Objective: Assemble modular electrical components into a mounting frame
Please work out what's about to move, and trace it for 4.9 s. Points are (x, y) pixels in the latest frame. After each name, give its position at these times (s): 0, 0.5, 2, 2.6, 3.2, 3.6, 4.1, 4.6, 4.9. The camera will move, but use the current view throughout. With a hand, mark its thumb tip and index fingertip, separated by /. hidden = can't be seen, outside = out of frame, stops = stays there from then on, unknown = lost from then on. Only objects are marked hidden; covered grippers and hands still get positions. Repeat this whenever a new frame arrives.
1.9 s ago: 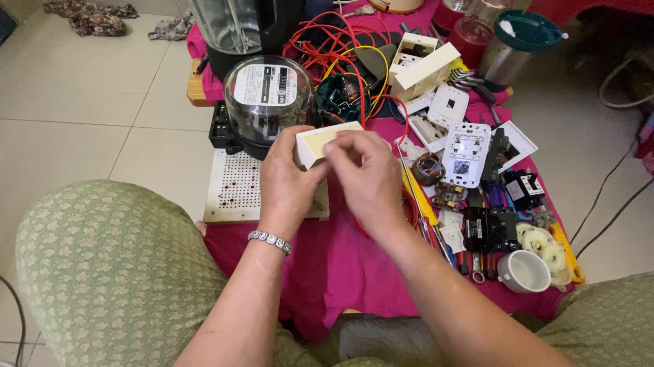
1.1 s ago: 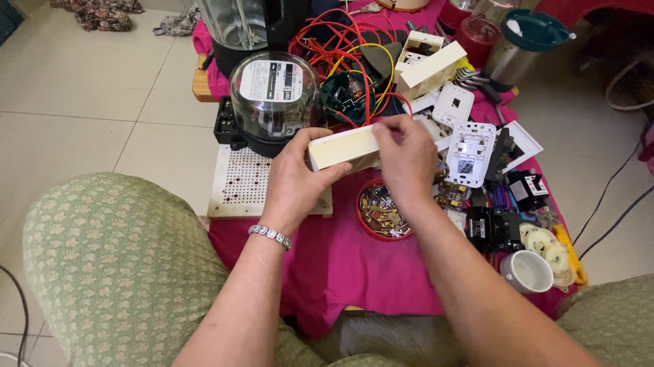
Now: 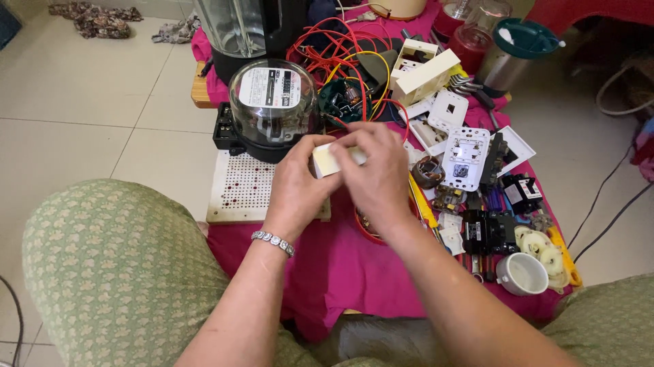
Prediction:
left hand: (347, 173)/(334, 142) (345, 182)/(333, 138) (353, 166)/(328, 130) (354, 168)/(329, 135) (353, 166)/(328, 131) (356, 160)/(328, 123) (348, 148)/(323, 125) (346, 151)/(327, 125) (350, 150)/(329, 127)
right hand: (333, 149)/(339, 148) (377, 133)/(378, 130) (336, 139)/(340, 139) (330, 140)/(335, 142) (341, 129)/(346, 133) (361, 118)/(360, 121) (358, 129)/(355, 128) (363, 136)/(364, 136) (350, 142)/(352, 142)

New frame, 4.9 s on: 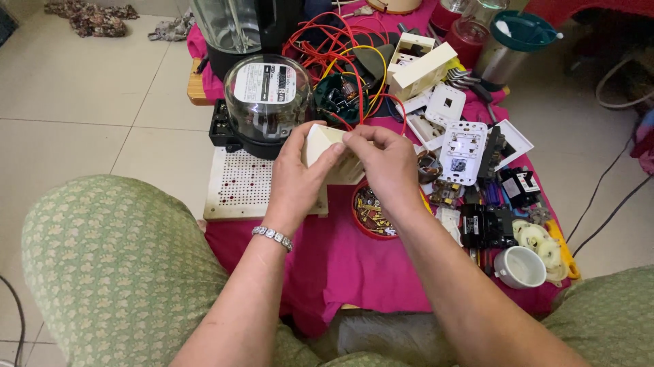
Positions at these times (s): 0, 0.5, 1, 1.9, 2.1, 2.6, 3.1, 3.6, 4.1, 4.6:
cream switch box with white slotted cover: (333, 153) (337, 150) (332, 146) (331, 155) (336, 155) (336, 158) (337, 163) (338, 169) (343, 170) (343, 162)
left hand: (345, 147)/(324, 124) (341, 141)/(321, 120) (332, 136)/(310, 116) (347, 161)/(310, 126) (344, 159)/(309, 125) (342, 164)/(309, 127) (347, 166)/(315, 131) (361, 179)/(331, 136) (366, 177)/(336, 136) (350, 167)/(318, 127)
right hand: (345, 139)/(347, 139) (363, 136)/(365, 135) (370, 131)/(370, 131) (342, 133)/(342, 130) (360, 135)/(359, 129) (364, 139)/(365, 134) (345, 139)/(345, 136) (327, 148)/(329, 143) (344, 143)/(345, 136) (377, 142)/(376, 139)

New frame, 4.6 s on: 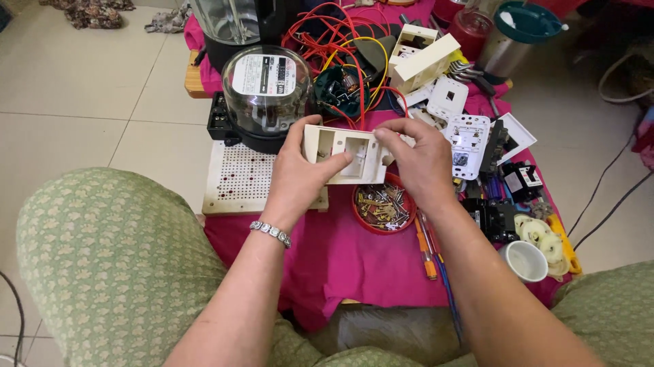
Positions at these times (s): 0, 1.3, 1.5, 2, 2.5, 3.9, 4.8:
cream switch box with white slotted cover: (345, 155) (332, 155) (332, 145) (326, 144) (324, 142) (332, 153) (316, 136)
small white wad: hidden hidden hidden (313, 186) hidden (354, 119) hidden
left hand: (353, 159)/(320, 119) (303, 120)/(308, 130) (286, 116)/(290, 129) (277, 118)/(288, 133) (316, 127)/(291, 125) (332, 135)/(301, 118) (304, 122)/(276, 129)
right hand: (380, 134)/(379, 132) (331, 143)/(331, 135) (322, 170)/(323, 163) (319, 184)/(319, 180) (348, 159)/(346, 154) (361, 121)/(360, 117) (338, 159)/(338, 153)

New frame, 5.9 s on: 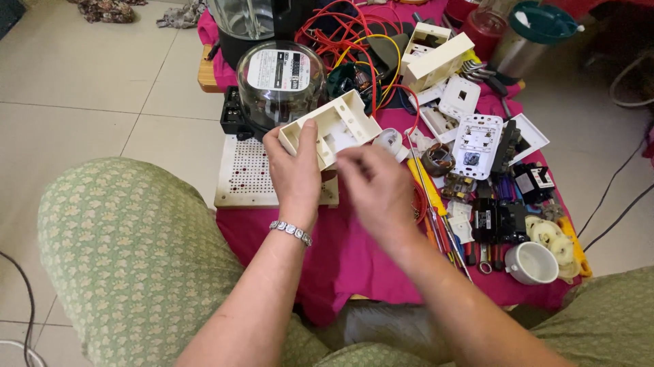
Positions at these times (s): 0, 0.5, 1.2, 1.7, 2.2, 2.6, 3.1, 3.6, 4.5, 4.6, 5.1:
cream switch box with white slotted cover: (330, 129) (330, 130) (334, 129) (335, 130) (349, 126) (366, 129) (339, 130) (341, 133) (355, 136) (352, 137) (346, 142)
left hand: (315, 120)/(290, 129) (311, 123)/(288, 133) (284, 124)/(292, 132) (277, 123)/(301, 121) (280, 125)/(320, 121) (297, 127)/(328, 124) (290, 119)/(298, 128) (301, 121)/(310, 127) (368, 161)/(344, 119) (370, 157)/(343, 120) (359, 162)/(344, 122)
right hand: (341, 163)/(341, 159) (328, 173)/(326, 168) (348, 157)/(348, 153) (336, 163)/(334, 159) (326, 157)/(326, 151) (321, 143)/(320, 138) (347, 149)/(346, 144) (332, 160)/(332, 151) (384, 117)/(385, 115) (368, 128)/(368, 126) (340, 139)/(339, 135)

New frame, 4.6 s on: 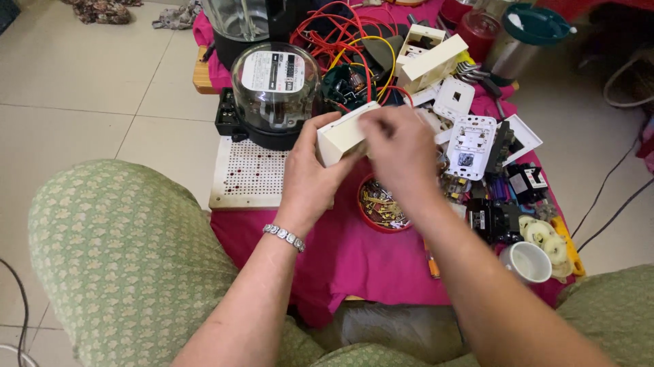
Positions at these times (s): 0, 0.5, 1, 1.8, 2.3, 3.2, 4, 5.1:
cream switch box with white slotted cover: (347, 135) (341, 139) (361, 131) (340, 146) (338, 145) (349, 141) (319, 130) (287, 151)
left hand: (365, 154)/(338, 117) (354, 159)/(339, 120) (365, 158)/(344, 114) (351, 174)/(334, 127) (360, 162)/(341, 129) (359, 160)/(336, 131) (307, 161)/(286, 113) (312, 176)/(296, 140)
right hand: (363, 125)/(363, 123) (335, 136)/(334, 132) (411, 101)/(408, 103) (347, 139)/(342, 128) (338, 136)/(340, 132) (346, 141)/(349, 138) (415, 148)/(417, 146) (410, 151)/(407, 150)

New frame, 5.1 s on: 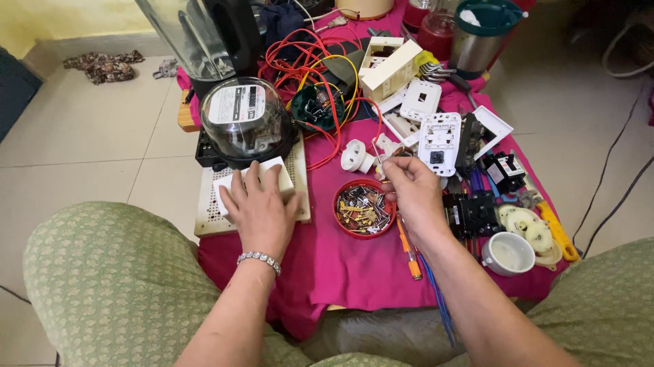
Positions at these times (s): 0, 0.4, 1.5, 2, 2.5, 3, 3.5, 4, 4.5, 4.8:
cream switch box with white slotted cover: (254, 183) (260, 182) (230, 180) (230, 178) (224, 238) stops
cream open mounting frame: (391, 70) (391, 70) (391, 70) (391, 70) (391, 70) (391, 70) (454, 108) (460, 112) (362, 209) (328, 207)
small white wad: (381, 171) (376, 177) (376, 181) (375, 182) (378, 181) (394, 140) hidden hidden hidden hidden
left hand: (298, 199)/(278, 167) (303, 190)/(256, 166) (264, 178)/(200, 154) (264, 179)/(200, 158) (278, 168)/(213, 142) (357, 230)/(364, 211) (369, 245)/(375, 225) (360, 234)/(365, 214) (310, 199)/(339, 190) (303, 187)/(317, 184)
right hand: (385, 165)/(385, 163) (381, 167)/(380, 168) (382, 173)/(380, 172) (380, 176)/(378, 176) (384, 175)/(383, 170) (408, 151)/(408, 149) (434, 122)/(433, 114) (483, 148)/(474, 140) (413, 230)/(404, 224) (382, 229)/(379, 219)

